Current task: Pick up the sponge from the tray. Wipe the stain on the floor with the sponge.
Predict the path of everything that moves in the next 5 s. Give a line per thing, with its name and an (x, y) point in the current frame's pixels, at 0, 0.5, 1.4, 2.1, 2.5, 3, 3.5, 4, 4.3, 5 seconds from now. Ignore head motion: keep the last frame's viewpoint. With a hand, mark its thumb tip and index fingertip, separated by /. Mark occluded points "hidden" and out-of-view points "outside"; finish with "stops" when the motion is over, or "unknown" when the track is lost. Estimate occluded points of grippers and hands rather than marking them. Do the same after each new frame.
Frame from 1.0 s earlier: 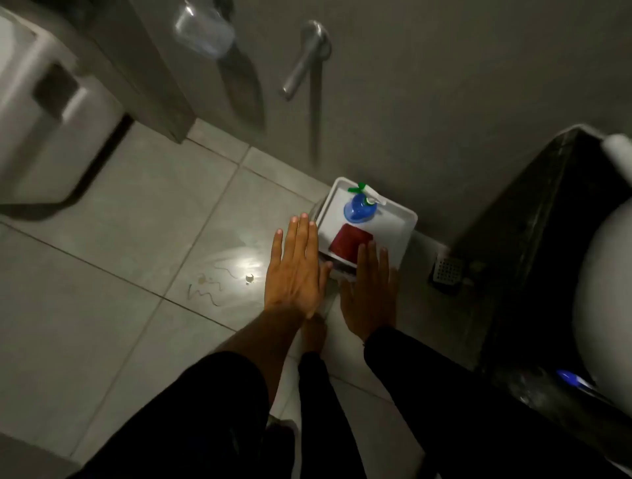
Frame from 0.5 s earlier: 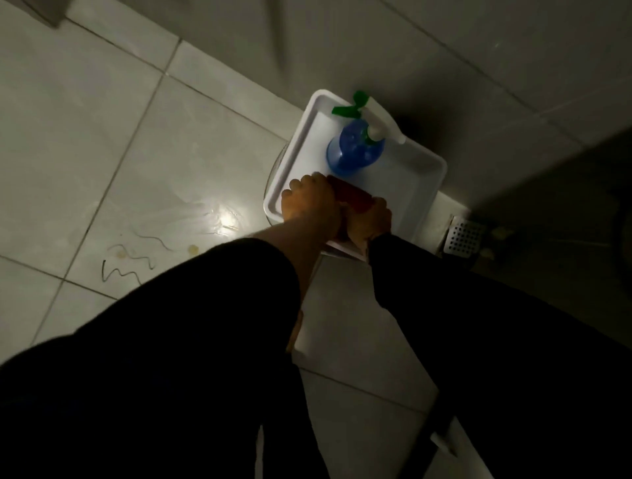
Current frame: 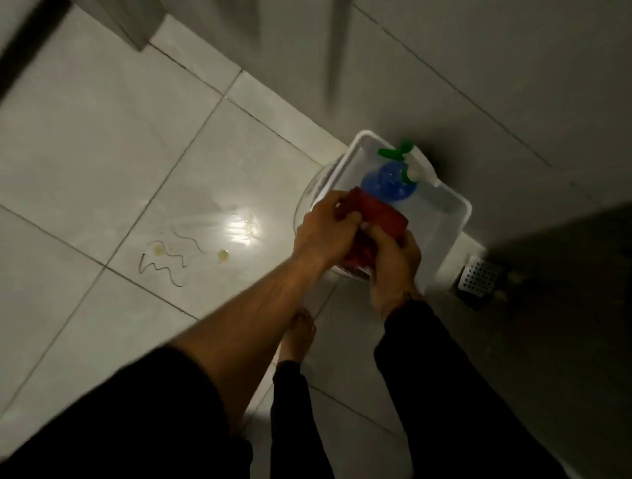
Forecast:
red sponge: (370, 225) (189, 286) (165, 269) (222, 251) (191, 221) (120, 240) (161, 290) (170, 209) (177, 273) (211, 228)
left hand: (355, 212)/(351, 196) (158, 296)/(153, 290) (136, 310)/(110, 301) stops
right hand: (362, 230)/(373, 218) (178, 271)/(176, 266) (166, 283)/(151, 264) (209, 251)/(217, 229) (179, 230)/(179, 206) (119, 254)/(102, 233) (162, 303)/(143, 290) (162, 218)/(164, 197) (177, 279)/(168, 262) (201, 236)/(209, 213)

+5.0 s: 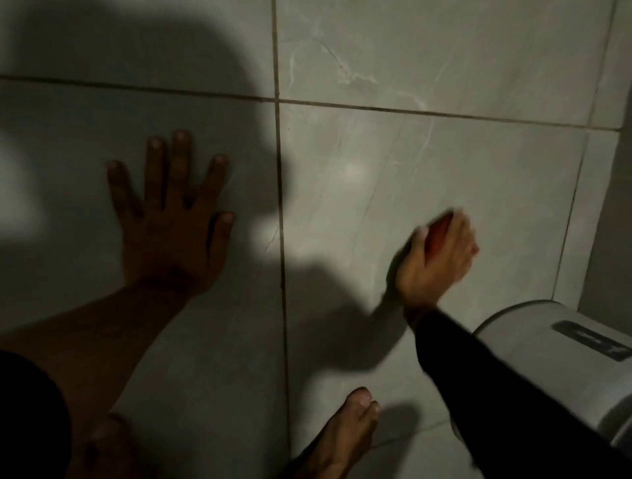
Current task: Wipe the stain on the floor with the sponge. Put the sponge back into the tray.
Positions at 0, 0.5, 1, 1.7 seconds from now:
red sponge: (447, 240) (301, 290) (410, 131) outside
left hand: (223, 213)/(210, 154) (221, 213)/(209, 153) (223, 212)/(210, 156) outside
right hand: (424, 233)/(458, 219) (282, 317)/(286, 270) (379, 137)/(404, 104) outside

